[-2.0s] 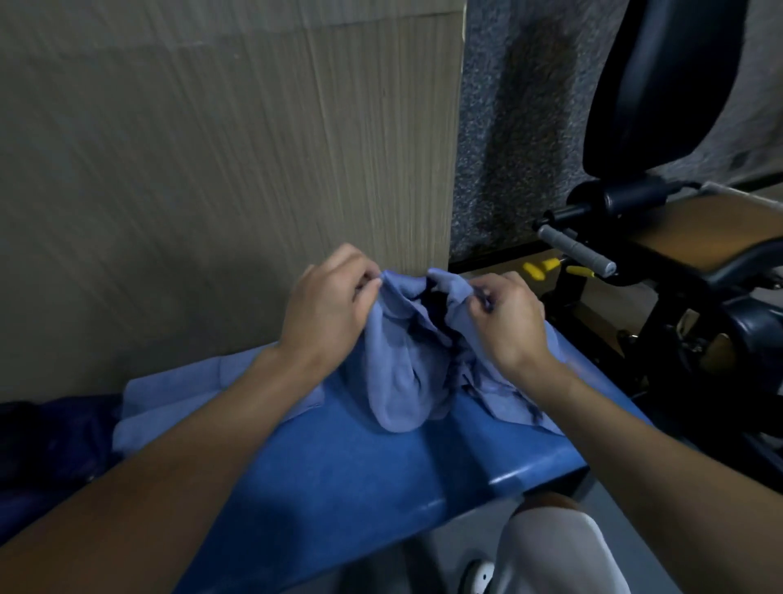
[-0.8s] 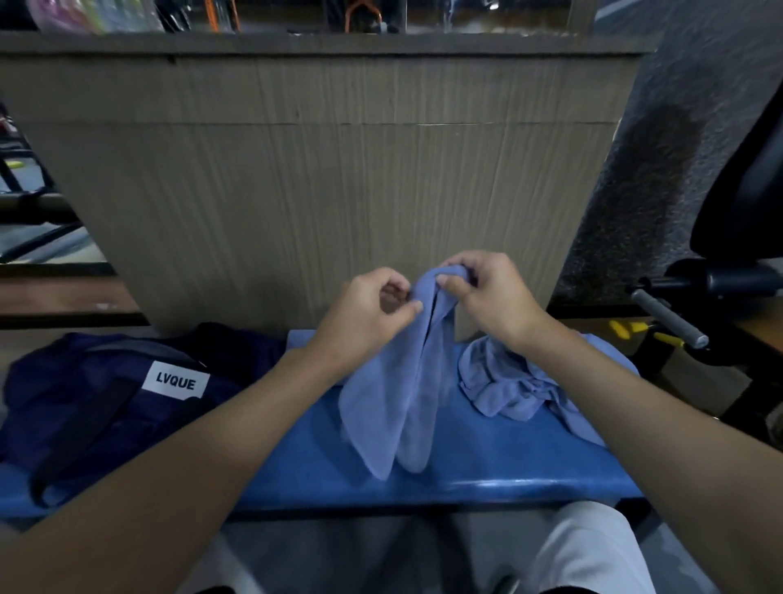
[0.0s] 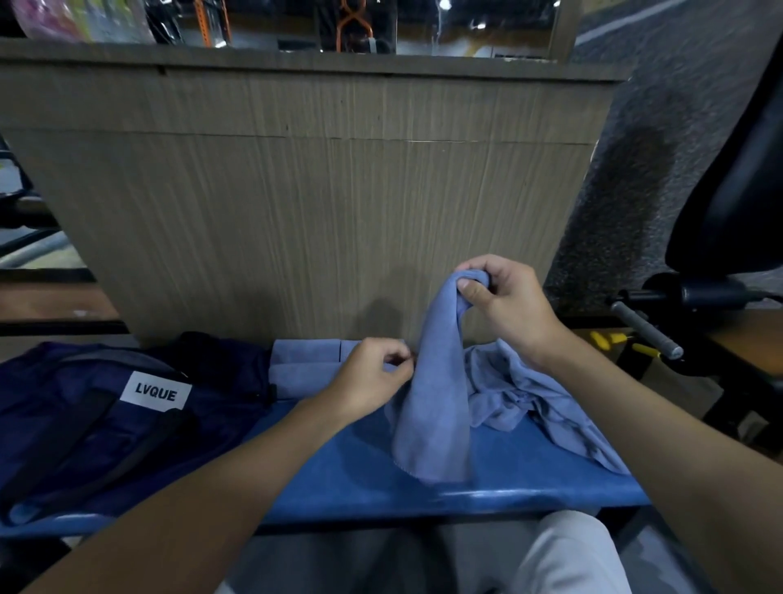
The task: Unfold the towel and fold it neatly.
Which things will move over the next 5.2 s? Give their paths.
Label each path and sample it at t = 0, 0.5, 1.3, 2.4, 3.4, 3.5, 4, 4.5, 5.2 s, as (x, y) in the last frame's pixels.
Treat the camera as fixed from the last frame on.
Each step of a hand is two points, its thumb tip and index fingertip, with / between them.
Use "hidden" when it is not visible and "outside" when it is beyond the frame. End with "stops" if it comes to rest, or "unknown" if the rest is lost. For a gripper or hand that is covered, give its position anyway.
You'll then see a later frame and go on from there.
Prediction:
blue yoga fitness towel: (436, 392) (428, 378) (403, 373) (397, 384) (385, 378) (384, 377) (380, 296) (388, 458) (389, 476)
left hand: (413, 357)/(408, 377) (389, 323)/(392, 326) (342, 304)/(349, 310) (301, 302)/(299, 283) (295, 292)/(299, 291) (295, 292)/(297, 293) (284, 236)/(286, 236) (303, 455)/(302, 458) (327, 446)/(328, 437)
right hand: (460, 280)/(453, 278) (468, 288)/(494, 311) (433, 297)/(463, 309) (480, 319)/(491, 312) (492, 314)/(491, 305) (475, 326)/(478, 305) (493, 250)/(497, 247) (487, 471)/(483, 472) (454, 452)/(444, 445)

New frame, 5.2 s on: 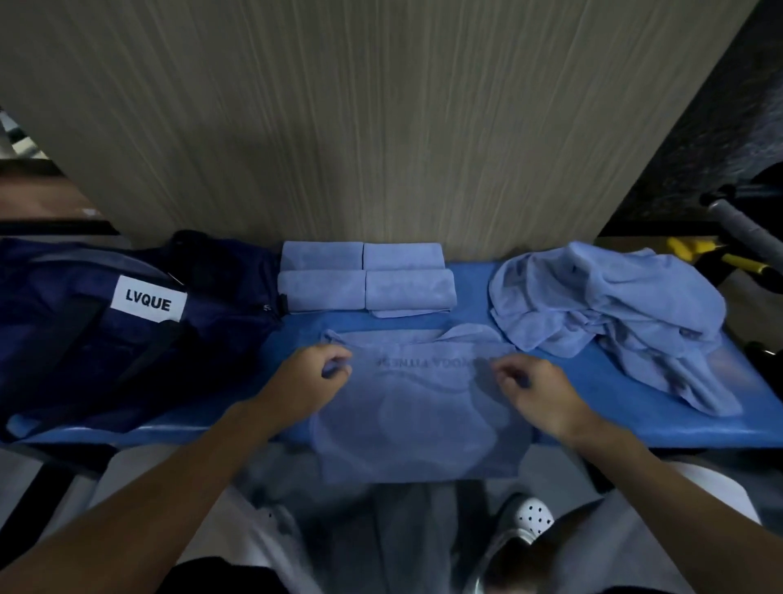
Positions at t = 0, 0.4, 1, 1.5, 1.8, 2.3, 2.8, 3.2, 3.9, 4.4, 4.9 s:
blue yoga fitness towel: (422, 404) (417, 392) (420, 389) (416, 388) (415, 387) (417, 385) (424, 383) (448, 383) (478, 403) (453, 399) (451, 360)
left hand: (348, 368)/(350, 357) (348, 351)/(345, 338) (338, 348)/(328, 348) (342, 347)/(337, 346) (341, 345)/(335, 345) (338, 332)/(332, 334) (309, 303)/(303, 300) (291, 283)/(283, 279) (304, 287)/(299, 286) (304, 282)/(299, 282) (303, 245)/(298, 249)
right hand: (502, 380)/(489, 372) (499, 354)/(495, 342) (499, 346)/(513, 357) (473, 347)/(479, 348) (474, 345)/(480, 346) (486, 340)/(491, 343) (553, 322)/(535, 321) (647, 317)/(599, 310) (665, 308)/(665, 324) (645, 304)/(647, 311) (649, 281)/(670, 287)

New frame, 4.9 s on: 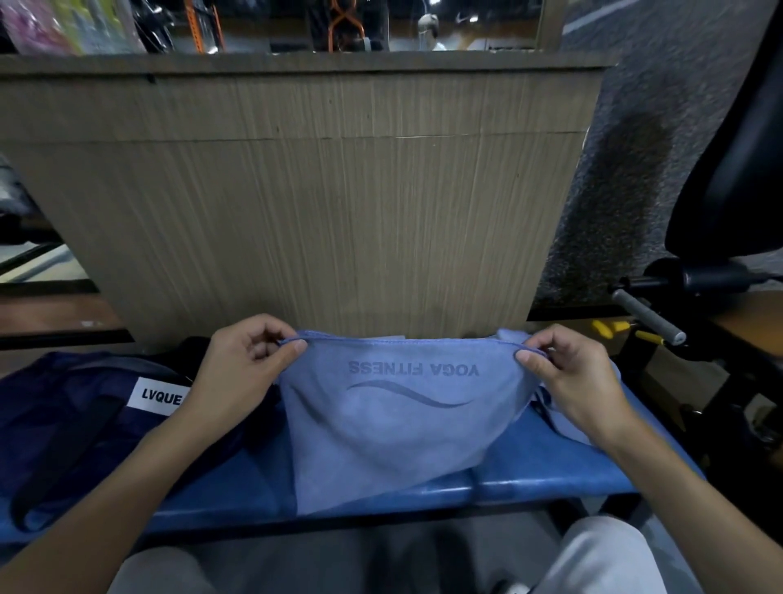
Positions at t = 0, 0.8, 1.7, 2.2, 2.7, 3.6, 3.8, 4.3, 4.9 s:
blue yoga fitness towel: (398, 414) (391, 386) (400, 373) (392, 368) (394, 354) (379, 321) (382, 355) (389, 470) (387, 459)
left hand: (301, 344)/(299, 347) (286, 308)/(285, 306) (283, 299)/(289, 297) (273, 278)/(275, 291) (280, 281)/(280, 286) (275, 265)/(278, 266) (278, 330)/(282, 330) (288, 473)/(288, 472) (305, 425)/(306, 431)
right hand: (518, 354)/(525, 357) (509, 336)/(513, 338) (511, 296)/(510, 300) (511, 288)/(514, 291) (522, 276)/(516, 282) (491, 257)/(483, 258) (493, 324)/(485, 315) (497, 467)/(491, 452) (459, 408)/(457, 400)

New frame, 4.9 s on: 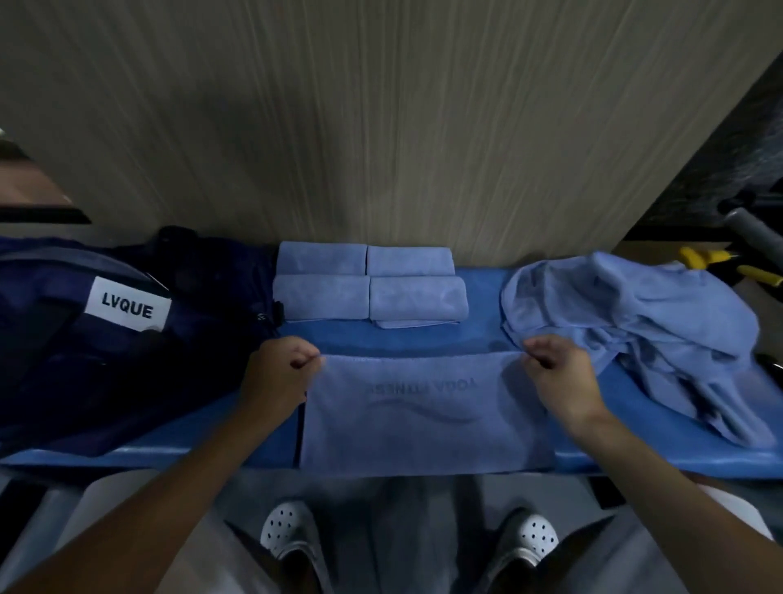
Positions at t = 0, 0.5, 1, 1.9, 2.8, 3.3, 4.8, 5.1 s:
blue yoga fitness towel: (423, 413) (423, 410) (422, 411) (423, 409) (416, 422) (417, 428) (439, 415) (439, 419)
left hand: (317, 358)/(318, 368) (323, 357)/(323, 359) (393, 415)/(397, 377) (398, 412)/(404, 368) (403, 396)/(387, 382) (413, 402)/(384, 384) (404, 345)/(410, 327) (397, 351)/(411, 347)
right hand: (525, 355)/(522, 345) (520, 356)/(518, 355) (441, 409)/(440, 379) (475, 386)/(470, 354) (484, 390)/(520, 390) (494, 385)/(495, 347) (486, 356)/(482, 342) (474, 372)/(476, 352)

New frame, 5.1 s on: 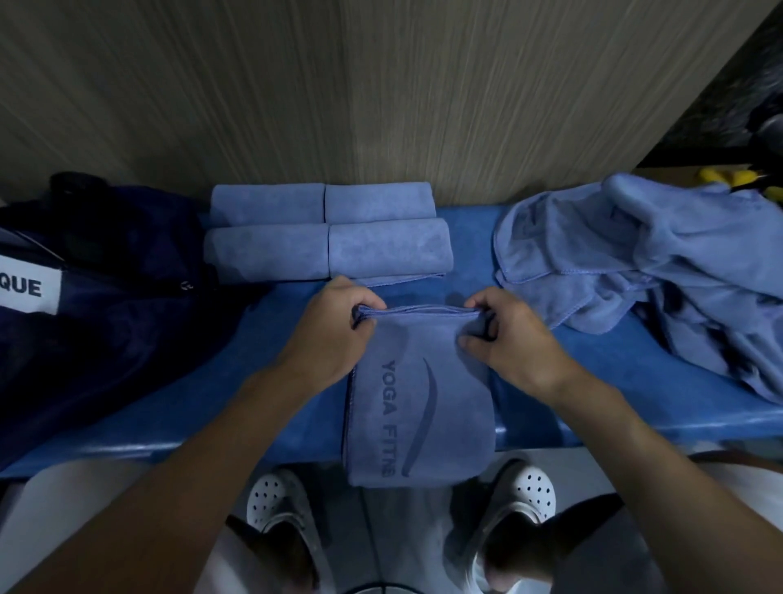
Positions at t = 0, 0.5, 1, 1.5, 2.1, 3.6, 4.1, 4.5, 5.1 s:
blue yoga fitness towel: (421, 396) (422, 396) (422, 406) (421, 412) (421, 409) (417, 405) (416, 346) (415, 359) (420, 380)
left hand: (366, 317)/(383, 311) (369, 334)/(360, 334) (374, 338)/(383, 323) (358, 374)/(376, 368) (379, 367)/(376, 318) (388, 381)/(381, 335) (378, 345)/(370, 312) (377, 340)/(374, 336) (395, 414)/(378, 358)
right hand: (462, 336)/(464, 312) (469, 330)/(464, 327) (469, 346)/(464, 332) (479, 381)/(469, 370) (461, 377)/(467, 317) (455, 375)/(463, 347) (452, 345)/(457, 298) (458, 330)/(461, 332) (448, 406)/(456, 347)

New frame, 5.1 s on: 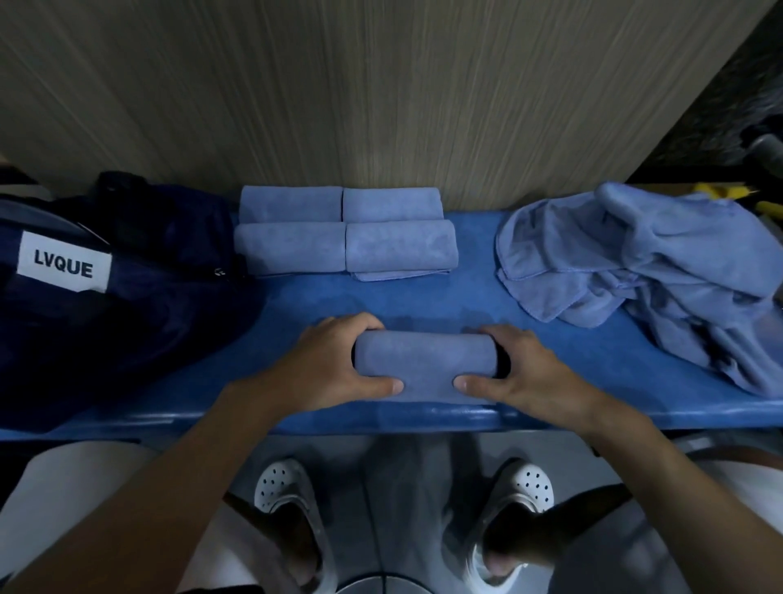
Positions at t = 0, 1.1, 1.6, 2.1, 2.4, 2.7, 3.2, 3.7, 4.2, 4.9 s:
blue yoga fitness towel: (426, 364) (305, 197) (303, 209) (273, 201) stops
blue yoga fitness towel: hidden hidden hidden hidden (611, 245) (651, 248) (721, 221) (603, 223) (387, 321) (382, 347)
left hand: (404, 387)/(389, 340) (266, 185)/(243, 164) (277, 207)/(250, 175) (395, 161)/(377, 149) (628, 208)/(601, 189) (648, 261)/(642, 232) (781, 105)/(781, 108) (487, 149)/(469, 170) (346, 152)/(380, 156) (391, 222)/(412, 204)
right hand: (451, 382)/(460, 334) (324, 178)/(343, 179) (319, 197)/(350, 212) (421, 186)/(431, 187) (636, 203)/(654, 188) (668, 266)/(676, 234) (738, 171)/(748, 177) (704, 85)/(695, 126) (506, 183)/(476, 187) (410, 276)/(401, 260)

